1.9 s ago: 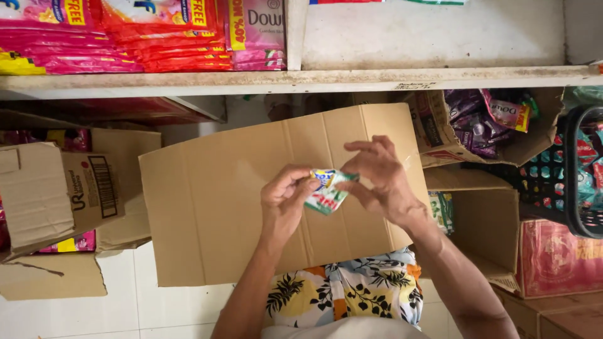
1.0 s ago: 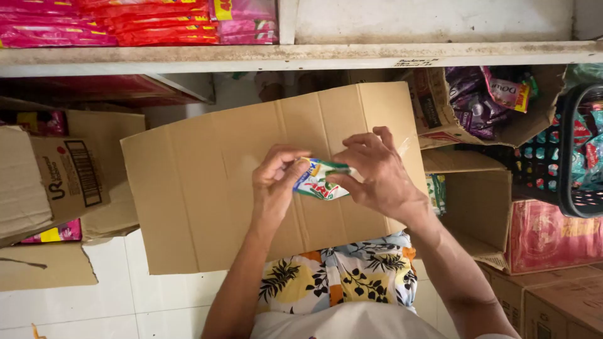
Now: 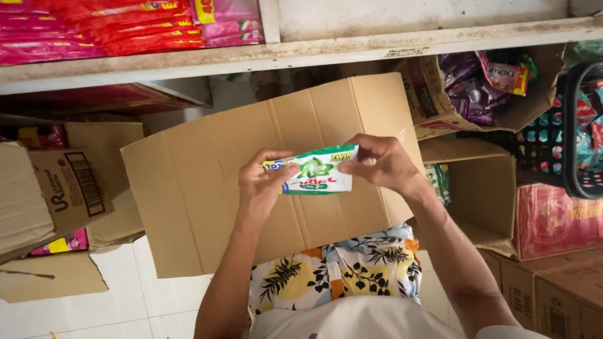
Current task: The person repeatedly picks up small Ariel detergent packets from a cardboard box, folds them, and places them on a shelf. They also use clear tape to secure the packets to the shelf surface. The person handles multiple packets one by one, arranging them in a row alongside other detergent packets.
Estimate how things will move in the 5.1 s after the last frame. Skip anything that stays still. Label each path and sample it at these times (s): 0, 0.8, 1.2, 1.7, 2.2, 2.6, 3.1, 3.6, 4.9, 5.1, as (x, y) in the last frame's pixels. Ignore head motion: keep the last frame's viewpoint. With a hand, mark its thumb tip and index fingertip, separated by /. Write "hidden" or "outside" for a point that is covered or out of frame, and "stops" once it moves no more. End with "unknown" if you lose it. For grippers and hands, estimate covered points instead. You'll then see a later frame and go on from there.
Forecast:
green and white Ariel detergent packet: (316, 171) (324, 176) (326, 182) (324, 179) (318, 184) (312, 177) (315, 175) (318, 168) (311, 178) (310, 179)
left hand: (297, 170)/(294, 156) (318, 177)/(309, 176) (317, 176)/(315, 167) (310, 174)/(317, 168) (317, 178)/(307, 172) (321, 178)/(307, 163) (314, 181)/(296, 171) (314, 175)/(299, 173) (312, 183)/(299, 173) (310, 186)/(291, 177)
right hand: (340, 172)/(340, 156) (333, 164)/(334, 156) (337, 167)/(335, 156) (330, 169)/(329, 166) (326, 174)/(326, 167) (324, 185)/(327, 173) (325, 179)/(325, 169) (324, 170)/(328, 157) (318, 168)/(317, 160) (325, 172)/(321, 155)

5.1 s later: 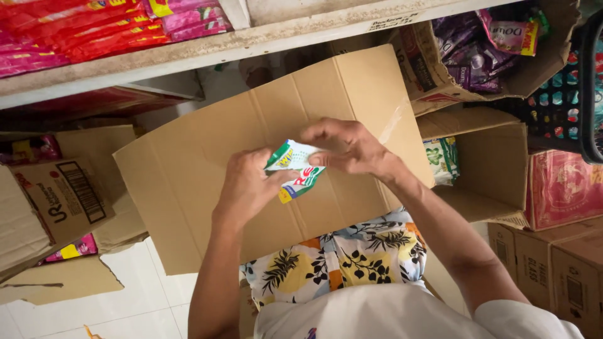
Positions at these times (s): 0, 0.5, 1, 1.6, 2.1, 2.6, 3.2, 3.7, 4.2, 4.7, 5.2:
green and white Ariel detergent packet: (297, 168) (296, 168) (297, 166) (301, 166) (299, 162) (308, 157) (310, 148) (312, 151) (326, 167) (319, 145) (320, 137)
left hand: (298, 174)/(278, 167) (303, 169)/(290, 153) (296, 169)/(288, 145) (282, 176)/(276, 159) (278, 168)/(271, 153) (278, 160)/(266, 137) (280, 157)/(262, 143) (290, 166)/(279, 146) (296, 168)/(299, 149) (284, 136)/(285, 126) (286, 135)/(287, 124)
right hand: (311, 159)/(306, 141) (310, 174)/(309, 161) (315, 162)/(313, 154) (331, 152)/(324, 144) (335, 153)/(329, 145) (332, 148)/(333, 142) (331, 136)/(331, 125) (351, 152)/(348, 135) (362, 152)/(361, 144) (354, 137)/(355, 132) (346, 138)/(338, 112)

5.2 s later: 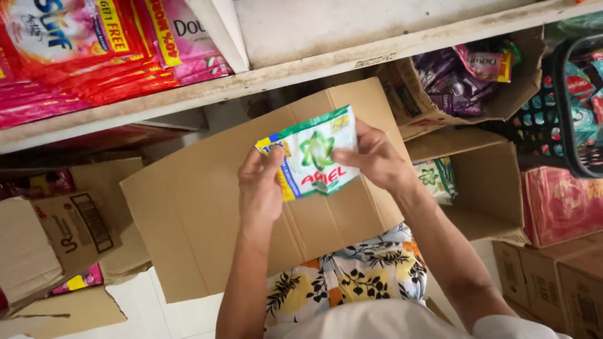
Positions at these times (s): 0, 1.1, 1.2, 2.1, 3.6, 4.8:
green and white Ariel detergent packet: (314, 155) (315, 161) (318, 164) (321, 163) (319, 160) (311, 168)
left hand: (282, 155)/(283, 145) (299, 162)/(292, 150) (304, 165)/(298, 155) (314, 168)/(312, 160) (319, 160)/(313, 151) (302, 165)/(295, 147)
right hand: (338, 156)/(330, 132) (336, 139)/(335, 135) (336, 140)/(335, 136) (334, 168)/(337, 156) (337, 158)/(337, 143) (324, 163)/(318, 150)

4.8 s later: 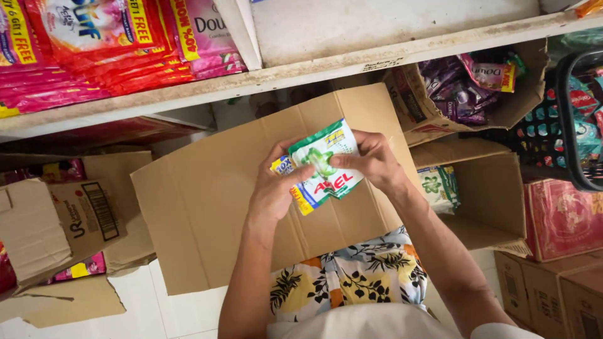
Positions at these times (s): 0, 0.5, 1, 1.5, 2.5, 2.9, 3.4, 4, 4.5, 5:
green and white Ariel detergent packet: (319, 167) (322, 160) (318, 157) (334, 149) (406, 45) outside outside outside outside outside
left hand: (310, 163)/(305, 146) (313, 169)/(307, 154) (313, 168)/(304, 150) (324, 160)/(319, 144) (370, 89)/(356, 43) (372, 8)/outside (362, 18)/outside (370, 14)/outside stops
right hand: (333, 162)/(327, 149) (333, 164)/(330, 150) (327, 164)/(328, 151) (353, 153)/(349, 131) (438, 66)/(435, 49) outside outside outside outside outside

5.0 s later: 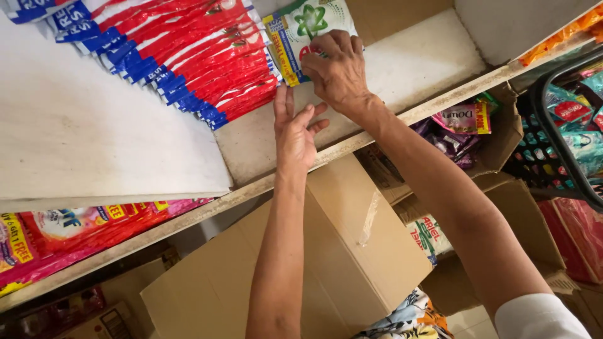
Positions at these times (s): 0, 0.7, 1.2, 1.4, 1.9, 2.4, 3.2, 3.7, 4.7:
green and white Ariel detergent packet: (306, 34) (320, 30) (319, 34) (319, 35) (318, 37) (319, 37) (309, 40) stops
right hand: (309, 72)/(307, 65) (306, 84)/(299, 78) (302, 90)/(304, 79) (299, 94)/(303, 85) (297, 96)/(298, 85) (300, 94)/(300, 83) (339, 35)/(345, 12) (339, 32)/(342, 18) (352, 37)/(360, 37)

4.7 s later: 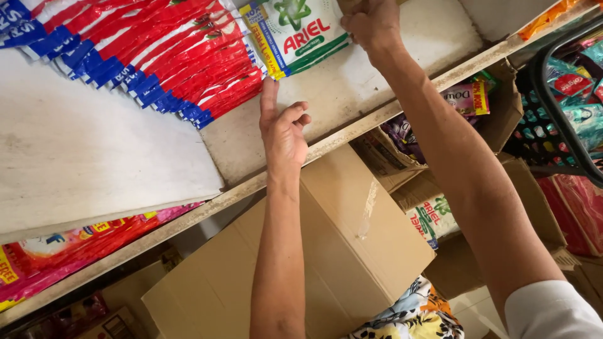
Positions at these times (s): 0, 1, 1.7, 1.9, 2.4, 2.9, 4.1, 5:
green and white Ariel detergent packet: (296, 26) (294, 29) (302, 47) (302, 47) (302, 47) hidden hidden hidden
green and white Ariel detergent packet: (438, 211) (438, 211) (438, 211) (438, 211) (438, 211) (438, 211) (443, 193) (433, 198)
left hand: (297, 109)/(270, 77) (295, 110)/(272, 80) (299, 123)/(290, 89) (358, 172)/(357, 136) (445, 217)/(441, 199) (444, 235)/(434, 223) (447, 244)/(438, 232) (448, 244)/(438, 232)
right hand: (344, 22)/(352, 21) (309, 55)/(313, 27) (442, 118)/(452, 118) (496, 153)/(492, 159) (460, 218)/(461, 212) (434, 214)/(448, 205) (441, 203)/(454, 197) (427, 209)/(438, 208)

